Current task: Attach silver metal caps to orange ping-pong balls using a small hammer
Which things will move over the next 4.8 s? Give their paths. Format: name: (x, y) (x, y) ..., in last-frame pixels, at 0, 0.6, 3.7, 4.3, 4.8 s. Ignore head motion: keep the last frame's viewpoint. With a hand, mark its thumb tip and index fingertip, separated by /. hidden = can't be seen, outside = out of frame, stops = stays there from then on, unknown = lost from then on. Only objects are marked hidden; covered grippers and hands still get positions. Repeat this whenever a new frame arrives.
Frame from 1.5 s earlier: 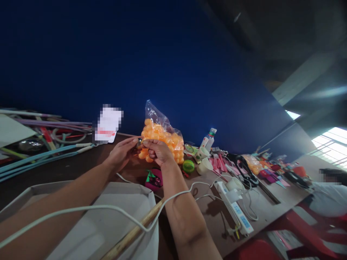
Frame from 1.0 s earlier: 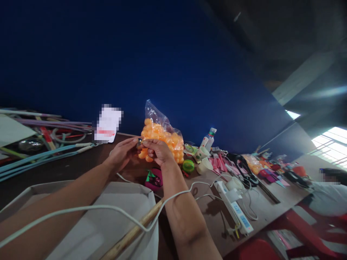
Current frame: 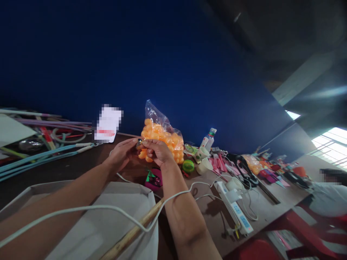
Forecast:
small hammer with wooden handle: (129, 236) (129, 236) hidden (147, 213) (165, 163)
right hand: (141, 141)/(144, 143) (141, 142)/(144, 143) (98, 232)/(109, 223) (123, 236)/(129, 226) (165, 170)/(162, 162)

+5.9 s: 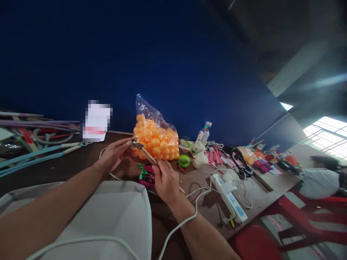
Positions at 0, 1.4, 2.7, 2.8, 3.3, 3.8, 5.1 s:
small hammer with wooden handle: (153, 161) (153, 162) (112, 206) (108, 212) (102, 230) stops
left hand: (133, 141)/(136, 139) (133, 140)/(135, 139) (126, 136)/(130, 135) (125, 136)/(130, 136) (127, 138)/(130, 137) stops
right hand: (156, 167)/(154, 159) (156, 166)/(153, 161) (125, 207)/(122, 198) (120, 213)/(117, 205) (135, 191)/(133, 186) (155, 173)/(155, 177) (154, 169)/(151, 173)

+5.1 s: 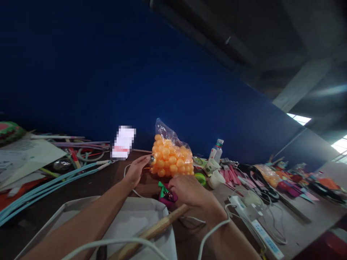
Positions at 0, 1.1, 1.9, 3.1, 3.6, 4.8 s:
left hand: (150, 156)/(151, 155) (145, 154)/(148, 154) (146, 153)/(149, 153) stops
right hand: (174, 188)/(171, 192) (155, 153)/(154, 152) (156, 152)/(155, 150) (150, 156)/(151, 155) (151, 154)/(153, 155) (151, 155)/(153, 157)

